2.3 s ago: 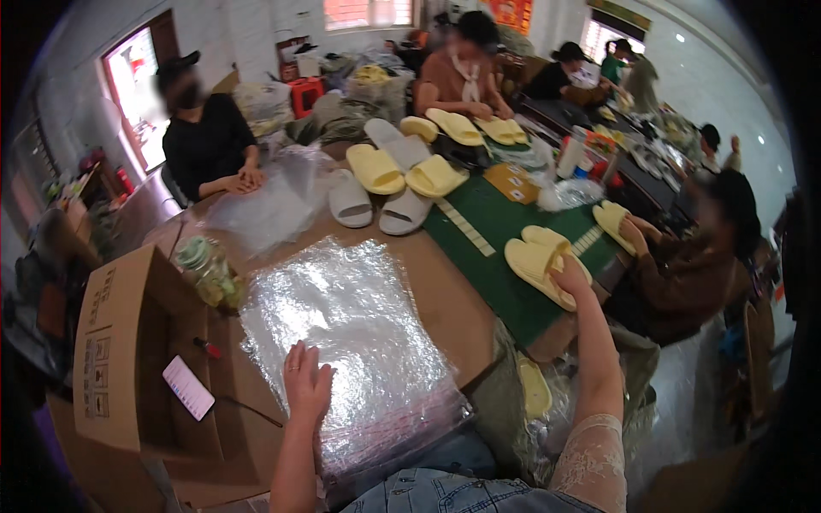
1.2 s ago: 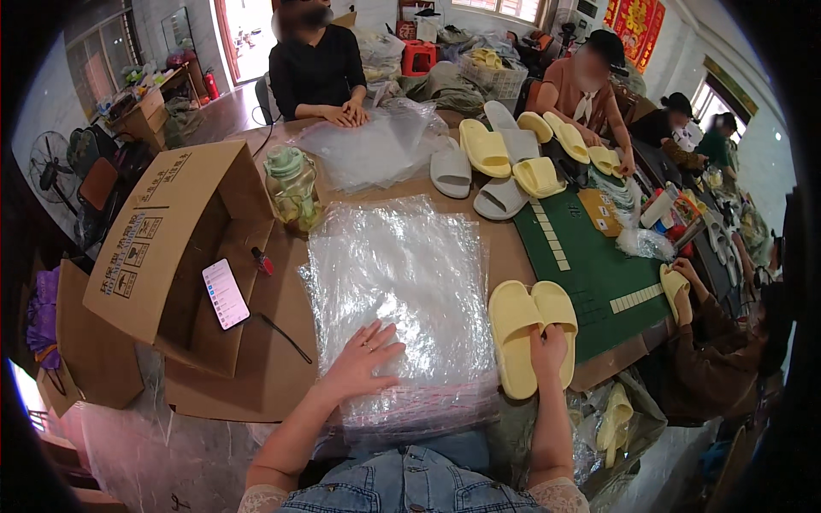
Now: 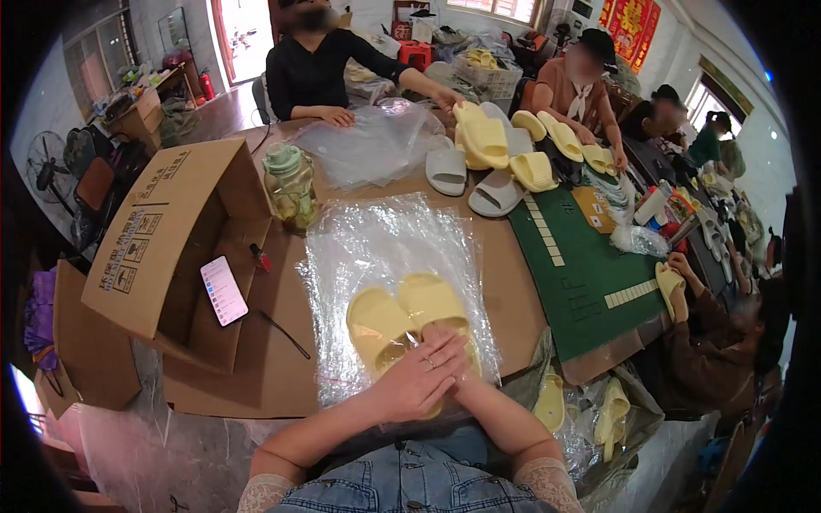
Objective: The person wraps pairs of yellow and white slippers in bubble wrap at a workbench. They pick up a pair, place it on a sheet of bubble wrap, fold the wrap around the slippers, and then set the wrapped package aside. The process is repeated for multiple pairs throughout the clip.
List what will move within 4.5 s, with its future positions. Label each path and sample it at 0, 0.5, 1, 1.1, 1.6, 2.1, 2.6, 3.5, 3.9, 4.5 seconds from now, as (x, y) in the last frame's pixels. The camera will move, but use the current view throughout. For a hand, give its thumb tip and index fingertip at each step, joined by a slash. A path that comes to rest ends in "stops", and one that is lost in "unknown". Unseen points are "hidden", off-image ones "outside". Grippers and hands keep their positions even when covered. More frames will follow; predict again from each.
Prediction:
pair of yellow slippers: (410, 331) (411, 295) (409, 302) (410, 302) stops
left hand: (451, 381)/(467, 354) (441, 392)/(450, 353) (404, 323)/(411, 296) (404, 323)/(412, 296) (398, 326)/(405, 300) (396, 326)/(403, 300) (394, 324)/(402, 299) (378, 308)/(374, 280) (370, 301)/(366, 278) (369, 301)/(368, 278)
right hand: (417, 341)/(423, 335) (410, 309)/(426, 304) (415, 314)/(425, 299) (417, 315)/(426, 299) (411, 318)/(420, 301) (411, 314)/(421, 298) (411, 314)/(420, 299) (426, 328)/(429, 327) (398, 320)/(422, 323) (402, 302)/(417, 304)

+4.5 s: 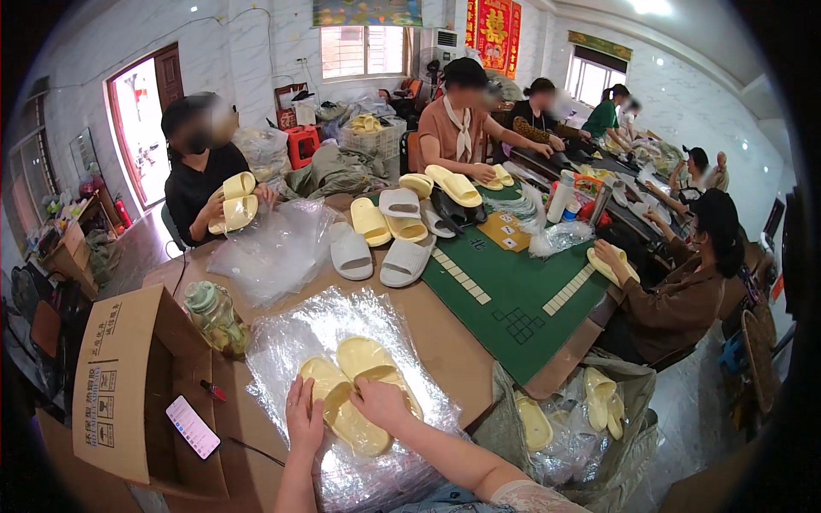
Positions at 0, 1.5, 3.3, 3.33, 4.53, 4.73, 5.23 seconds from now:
pair of yellow slippers: (359, 390) (581, 407) (541, 414) stops
clear plastic bag: (355, 387) (583, 411) (551, 426) stops
pair of yellow slippers: (612, 264) (612, 264) (537, 325) (536, 323) (479, 355) stops
left hand: (319, 403)/(310, 382) (319, 404)/(312, 387) (335, 412)/(319, 391) unknown
right hand: (349, 393)/(363, 389) (572, 407)/(577, 403) (543, 328)/(546, 303) (542, 326)/(546, 300) (476, 351)/(492, 347) (476, 352)/(491, 350) (474, 351)/(487, 356)

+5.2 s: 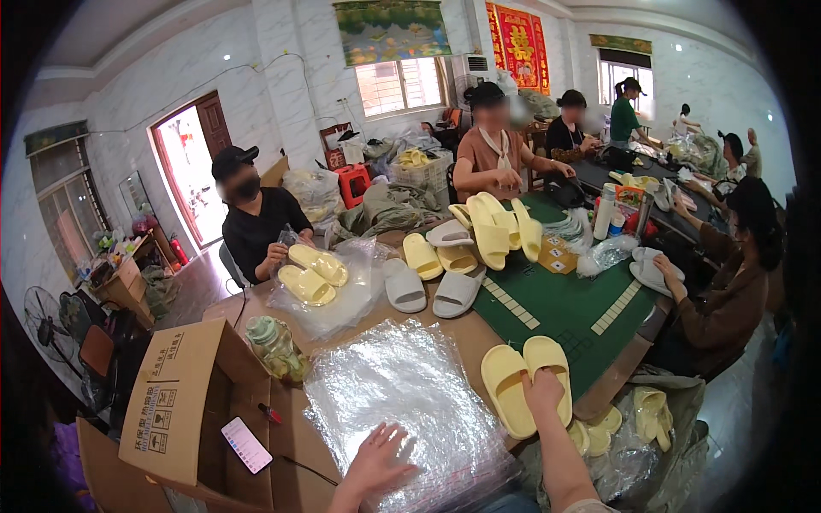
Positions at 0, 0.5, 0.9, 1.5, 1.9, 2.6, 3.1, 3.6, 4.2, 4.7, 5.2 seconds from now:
pair of yellow slippers: (526, 381) (527, 399) (478, 459) (415, 442) (404, 412) (405, 414) (406, 414) (404, 417) (408, 419) (401, 418) (401, 420)
left hand: (412, 464)/(403, 434) (412, 453)/(412, 446) (414, 441)/(415, 436) (443, 465)/(446, 460) (433, 482)/(438, 479) (394, 438)/(393, 420) (395, 438)/(393, 419) (395, 438)/(393, 419) (392, 438)/(391, 418) (381, 431)/(361, 408) (378, 429)/(366, 408)
right hand: (524, 375)/(538, 379) (549, 396)/(549, 383) (491, 475)/(506, 465) (429, 453)/(435, 449) (401, 421)/(418, 419) (404, 420)/(419, 420) (404, 422)/(420, 419) (416, 434)/(412, 417) (490, 453)/(486, 449) (410, 429)/(434, 419) (410, 417)/(424, 419)

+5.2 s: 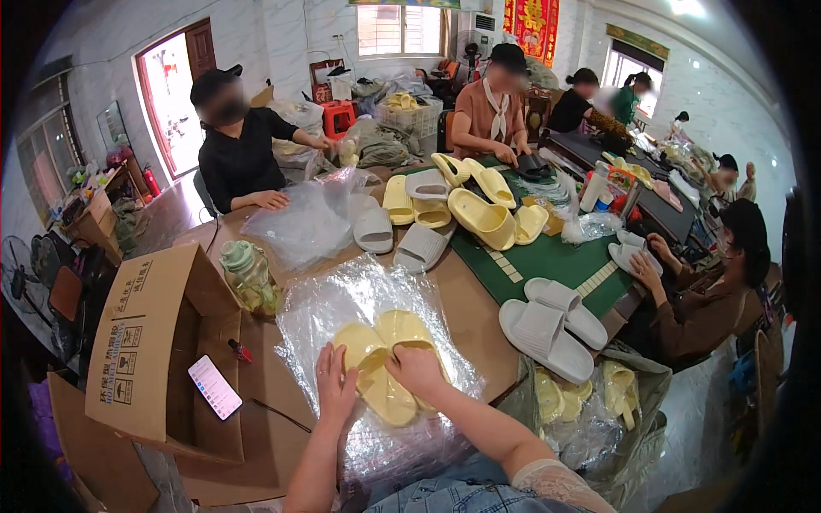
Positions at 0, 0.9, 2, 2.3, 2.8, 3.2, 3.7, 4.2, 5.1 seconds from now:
pair of yellow slippers: (386, 362) (583, 428) (557, 408) stops
clear plastic bag: (381, 362) (584, 431) (561, 411) stops
pair of white slippers: (553, 328) (553, 328) (554, 326) (521, 329) (527, 336) (531, 344) (521, 372) (494, 409) (413, 399)
left hand: (354, 372)/(342, 348) (351, 377)/(341, 356) (361, 368)/(344, 351) (378, 392)/(359, 364) (380, 403)/(378, 379) (393, 404)/(384, 380) (394, 398)/(385, 369) (400, 380)/(397, 376) (436, 409)/(440, 401)
right hand: (388, 360)/(402, 364) (586, 444)/(598, 441) (558, 326)/(565, 319) (528, 325)/(537, 320) (534, 331)/(539, 329) (548, 353)/(547, 338) (538, 375)/(537, 356) (518, 417)/(514, 399) (428, 405)/(432, 396)

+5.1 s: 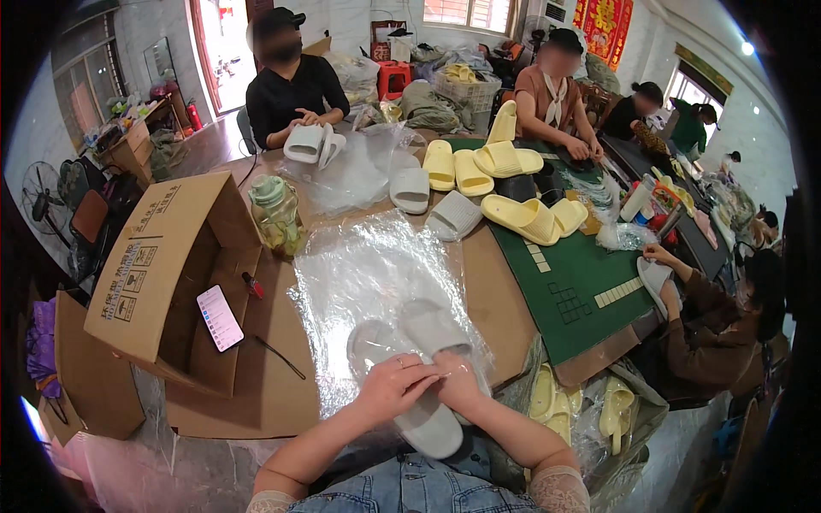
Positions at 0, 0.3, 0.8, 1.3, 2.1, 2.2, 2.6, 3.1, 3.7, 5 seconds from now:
pair of white slippers: (413, 366) (403, 331) (403, 327) (411, 332) stops
left hand: (434, 380)/(440, 373) (439, 408)/(449, 402) (400, 396)/(408, 378) (383, 348)/(379, 314) stops
right hand: (427, 375)/(433, 367) (407, 349)/(420, 345) (405, 333)/(418, 327) (400, 334)/(416, 329) (408, 337)/(421, 330) stops

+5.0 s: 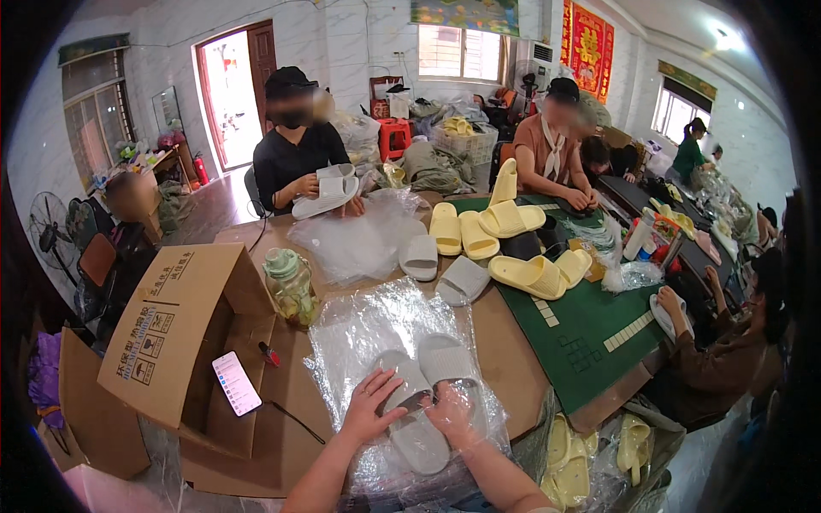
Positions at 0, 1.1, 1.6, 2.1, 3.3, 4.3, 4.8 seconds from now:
pair of white slippers: (426, 396) (427, 397) (427, 397) (419, 395) (648, 430) (607, 453) (616, 433)
clear plastic bag: (410, 387) (414, 389) (416, 389) (408, 390) (651, 421) (610, 451) (618, 433)
left hand: (405, 412)/(400, 381) (403, 413)/(398, 381) (393, 404)/(386, 375) (380, 393)/(369, 369) (371, 394)/(368, 374) (380, 400)/(376, 381) (385, 400)/(376, 381)
right hand: (423, 400)/(436, 391) (463, 461)/(457, 425) (443, 405)/(457, 400) (422, 396)/(434, 398) (662, 422)/(664, 426) (614, 413)/(621, 410) (488, 307)/(492, 292)

